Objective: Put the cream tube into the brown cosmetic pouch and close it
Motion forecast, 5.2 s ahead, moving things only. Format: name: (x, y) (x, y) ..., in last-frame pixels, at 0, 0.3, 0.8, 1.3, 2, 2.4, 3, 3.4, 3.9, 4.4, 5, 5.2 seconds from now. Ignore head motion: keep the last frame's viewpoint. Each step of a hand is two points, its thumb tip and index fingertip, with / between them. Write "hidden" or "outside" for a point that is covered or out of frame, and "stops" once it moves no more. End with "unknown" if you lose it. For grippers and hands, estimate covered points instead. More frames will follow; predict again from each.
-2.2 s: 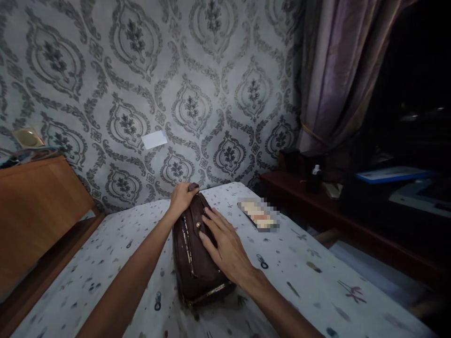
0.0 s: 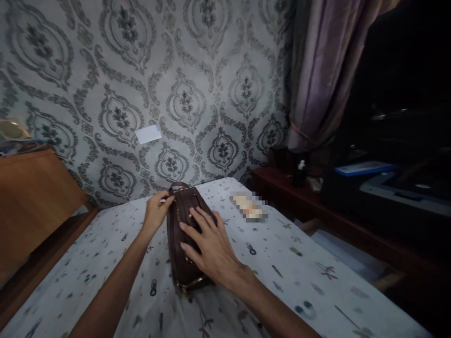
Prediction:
cream tube with white cap: hidden hidden hidden hidden hidden hidden hidden hidden (194, 204) (193, 214) (185, 214) (185, 217)
left hand: (174, 197)/(174, 200) (175, 197)/(174, 203) (175, 201)/(173, 207) (179, 201)/(178, 203) (178, 214)/(179, 201) (182, 213)/(198, 198) (184, 194)/(189, 189) (183, 190)/(187, 187) (180, 187)/(185, 184) (180, 189)/(185, 183) (182, 193)/(186, 191) (182, 195)/(186, 193)
right hand: (182, 244)/(180, 225) (184, 241)/(180, 226) (184, 241)/(179, 223) (197, 208)/(195, 197) (204, 220)/(195, 203) (205, 210)/(199, 203) (188, 214)/(178, 208) (184, 209)/(172, 197) (194, 207)/(190, 200) (201, 223)/(195, 220) (202, 224)/(181, 220) (190, 226)/(180, 219)

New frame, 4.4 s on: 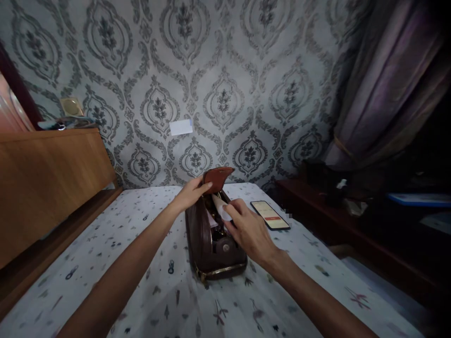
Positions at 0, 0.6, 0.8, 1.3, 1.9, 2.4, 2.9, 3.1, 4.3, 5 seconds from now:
left hand: (215, 182)/(217, 178) (215, 187)/(217, 186) (216, 188)/(217, 188) (216, 189)/(217, 189) (215, 189)/(217, 189) (214, 199)/(220, 191) (206, 203)/(213, 199) (212, 204)/(211, 201) (222, 204)/(226, 201) (205, 199)/(210, 201)
right hand: (229, 218)/(223, 214) (229, 220)/(209, 212) (218, 219)/(208, 211) (214, 216)/(209, 204) (217, 211)/(214, 207) (233, 218)/(232, 204) (237, 220)/(227, 210) (234, 224)/(229, 209) (232, 225)/(234, 204) (227, 233)/(234, 207)

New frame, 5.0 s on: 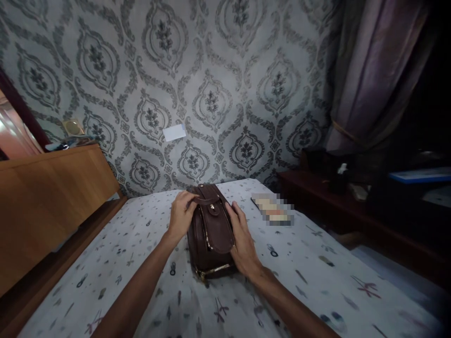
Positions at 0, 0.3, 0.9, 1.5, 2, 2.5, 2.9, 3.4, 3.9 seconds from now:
left hand: (197, 199)/(202, 200) (199, 205)/(204, 207) (221, 198)/(221, 203) (204, 208)/(211, 201) (196, 208)/(201, 211) (217, 224)/(225, 212) (224, 206)/(225, 209) (228, 215)/(229, 217) (213, 217)/(219, 209)
right hand: (222, 230)/(226, 204) (223, 231)/(226, 204) (226, 234)/(228, 205) (230, 237)/(227, 206) (227, 235)/(228, 207) (229, 234)/(230, 209) (231, 236)/(229, 207) (230, 231)/(230, 204) (235, 243)/(237, 239)

